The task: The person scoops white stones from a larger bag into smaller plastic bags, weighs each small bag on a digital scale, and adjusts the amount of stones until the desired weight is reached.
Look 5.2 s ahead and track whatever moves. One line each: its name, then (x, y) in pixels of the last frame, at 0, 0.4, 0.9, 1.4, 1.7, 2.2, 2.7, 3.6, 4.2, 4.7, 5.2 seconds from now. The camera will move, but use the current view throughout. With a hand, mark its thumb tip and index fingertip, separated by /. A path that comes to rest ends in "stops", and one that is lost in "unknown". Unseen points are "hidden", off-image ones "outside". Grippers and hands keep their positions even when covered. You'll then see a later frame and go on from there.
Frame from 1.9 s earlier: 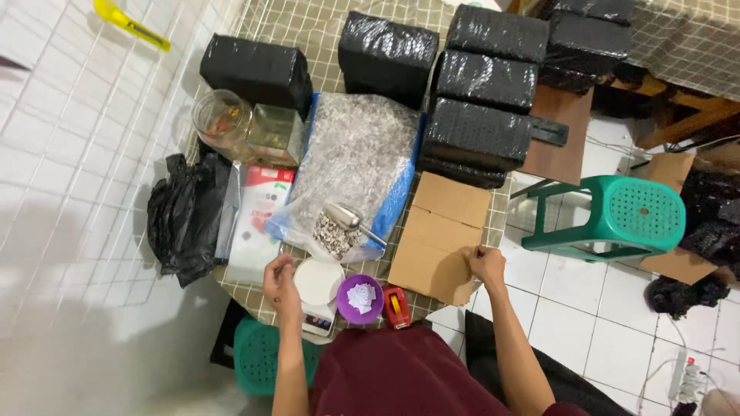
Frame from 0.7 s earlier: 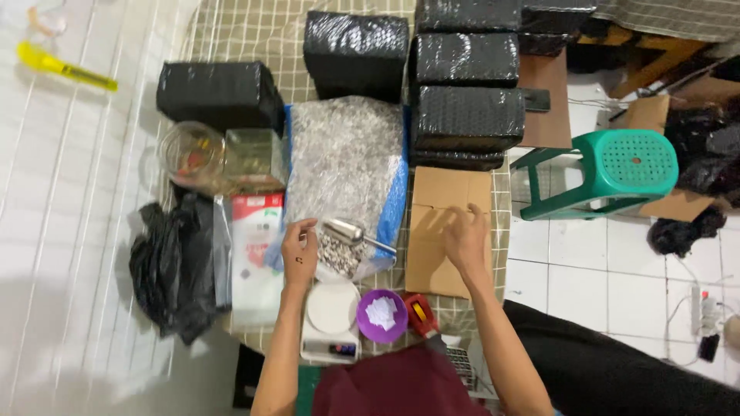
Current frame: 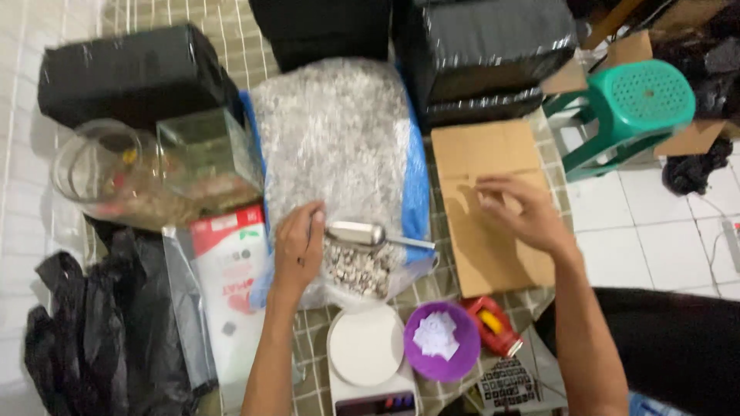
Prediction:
small clear plastic bag: hidden hidden hidden hidden hidden (250, 374) (371, 356) (355, 280) (305, 277) (297, 266) (316, 254)
left hand: (319, 211)/(324, 205) (382, 340)/(381, 298) (388, 413)/(377, 333) outside/(356, 335) (265, 357)/(249, 332) (235, 363)/(230, 340) (361, 405)/outside (365, 314)/(355, 289) (290, 297)/(299, 287) (286, 285)/(294, 276) (288, 265)/(297, 256)
right hand: (484, 203)/(476, 186) (492, 336)/(500, 297) (480, 360)/(520, 333) (484, 376)/(513, 351) (441, 367)/(451, 354) (302, 402)/(286, 394) (413, 329)/(423, 290) (405, 297)/(425, 276) (306, 311)/(309, 307) (305, 281)/(306, 280) (339, 257)/(328, 261)

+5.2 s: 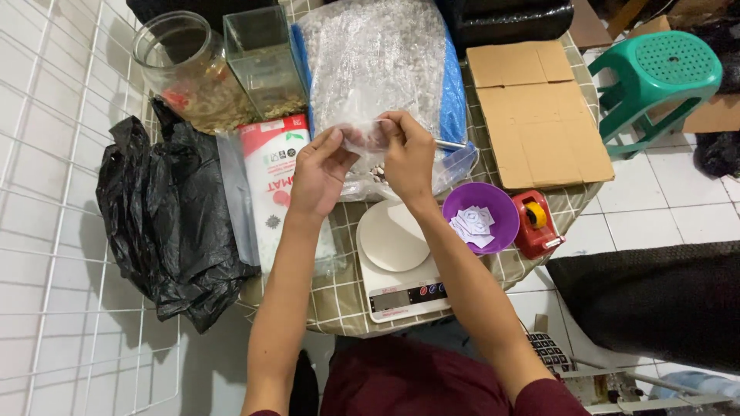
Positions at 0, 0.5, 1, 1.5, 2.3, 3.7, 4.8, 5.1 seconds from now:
small clear plastic bag: (364, 119) (351, 140) (359, 138) (374, 89) (343, 116) (358, 104) (356, 116) (353, 137)
left hand: (337, 134)/(346, 126) (316, 136)/(324, 134) (356, 155)/(368, 155) (358, 142)/(354, 128) (338, 151)/(342, 149) (336, 141)/(322, 144) (331, 131)/(327, 132) (330, 140)/(328, 135)
right hand: (387, 119)/(377, 122) (377, 135)/(371, 134) (402, 119)/(387, 129) (411, 110)/(396, 114) (398, 118)/(394, 112) (381, 113)/(398, 128) (383, 133)/(381, 129) (365, 147)/(401, 126)

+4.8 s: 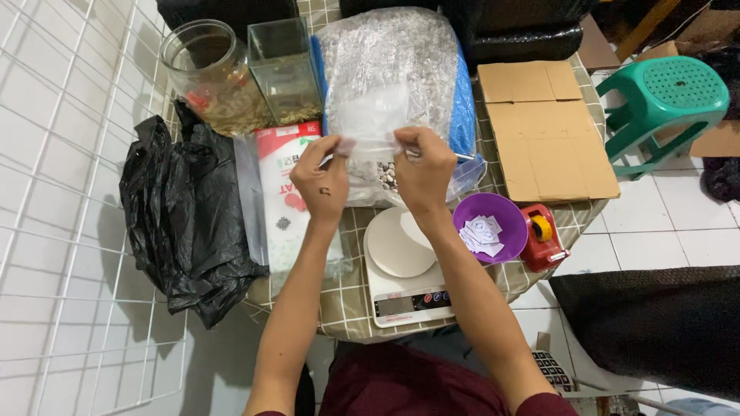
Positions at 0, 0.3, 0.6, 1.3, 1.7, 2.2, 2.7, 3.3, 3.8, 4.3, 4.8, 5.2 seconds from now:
small clear plastic bag: (372, 125) (368, 145) (369, 153) (381, 133) (377, 119) (374, 124) (377, 129) (379, 124) (380, 125) (381, 123) (390, 125) (492, 163)
left hand: (347, 138)/(343, 139) (345, 147)/(343, 142) (345, 170)/(337, 130) (371, 167)/(349, 135) (358, 151)/(347, 144) (352, 158)/(346, 157) (347, 152)/(345, 163) (351, 164)/(355, 181) (352, 166)/(354, 182) (345, 153)/(350, 173) (355, 157)/(350, 170) (461, 193)/(453, 207)
right hand: (398, 142)/(395, 138) (378, 155)/(414, 136) (382, 168)/(420, 148) (395, 163)/(417, 133) (388, 156)/(396, 133) (385, 157)/(391, 149) (397, 130)/(422, 133) (412, 137)/(420, 147) (405, 135)/(414, 143) (416, 141)/(418, 131) (424, 135)/(431, 129) (527, 183)/(542, 185)

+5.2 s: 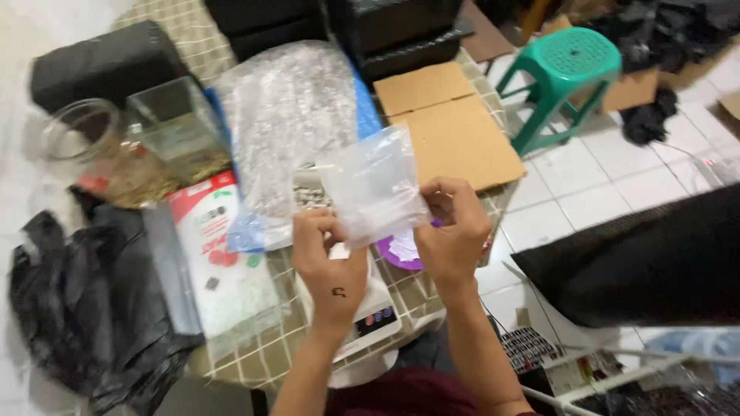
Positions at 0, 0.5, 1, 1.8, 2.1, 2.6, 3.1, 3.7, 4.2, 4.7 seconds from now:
small clear plastic bag: (372, 185) (522, 211) (576, 286) (546, 320) (548, 317) (540, 315) (531, 333) (525, 324) (546, 322) (548, 310)
smartphone: hidden hidden hidden hidden hidden (560, 376) (560, 376) (544, 383) (532, 386) outside
left hand: (350, 220)/(341, 238) (505, 242)/(505, 252) (540, 295)/(532, 275) (523, 322)/(519, 305) (535, 320)/(534, 297) (527, 312)/(528, 295) (523, 331)/(525, 313) (515, 320)/(522, 304) (528, 320)/(537, 302) (528, 311)/(538, 290)
right hand: (415, 194)/(425, 193) (551, 218)/(568, 223) (589, 317)/(603, 318) (539, 352)/(567, 336) (534, 348)/(565, 334) outside outside outside/(543, 405) (505, 394)/(507, 401) (539, 324)/(555, 331)

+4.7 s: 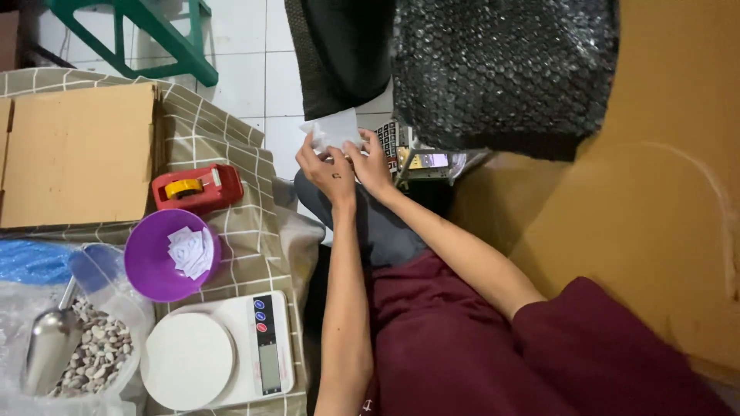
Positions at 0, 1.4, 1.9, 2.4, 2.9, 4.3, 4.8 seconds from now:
small clear plastic bag: (335, 131) (239, 103) (276, 76) (314, 113) (329, 139) (305, 117) (187, 163)
left hand: (329, 151)/(310, 133) (212, 118)/(209, 110) (250, 114)/(241, 93) (293, 137)/(284, 117) (305, 153)/(302, 143) (294, 142)/(290, 133) (235, 215)/(142, 240)
right hand: (347, 143)/(361, 130) (291, 113)/(298, 105) (320, 82)/(323, 76) (345, 123)/(343, 109) (346, 148)/(351, 136) (342, 127)/(346, 123) (223, 118)/(253, 122)

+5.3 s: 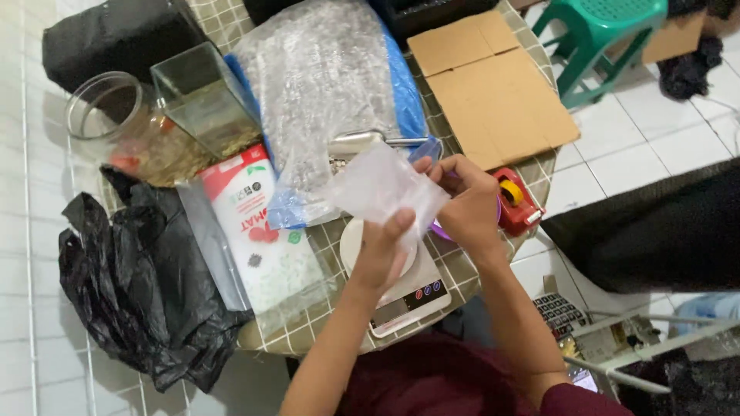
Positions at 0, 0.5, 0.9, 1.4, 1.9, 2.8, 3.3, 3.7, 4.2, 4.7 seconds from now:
small clear plastic bag: (385, 188) (390, 147) (380, 152) (352, 162) (312, 149) (309, 152) (311, 154) stops
metal scoop: (361, 143) (361, 143) (361, 143) (361, 143) (365, 144) (415, 129) (402, 150) (390, 150) (379, 147) (382, 145)
left hand: (412, 210)/(409, 158) (397, 149)/(430, 135) (413, 164)/(419, 141) (343, 138)/(371, 125) (289, 129)/(305, 119) (290, 128)/(301, 120) (293, 128)/(300, 117) (298, 128)/(308, 117) (294, 130)/(305, 120) (292, 131)/(288, 123)
right hand: (411, 187)/(431, 178) (416, 179)/(410, 172) (402, 184)/(390, 172) (371, 197)/(362, 174) (417, 150)/(418, 135) (463, 116)/(483, 126) (442, 140)/(458, 154) (427, 140)/(436, 145) (412, 138)/(418, 137) (398, 142)/(419, 140)

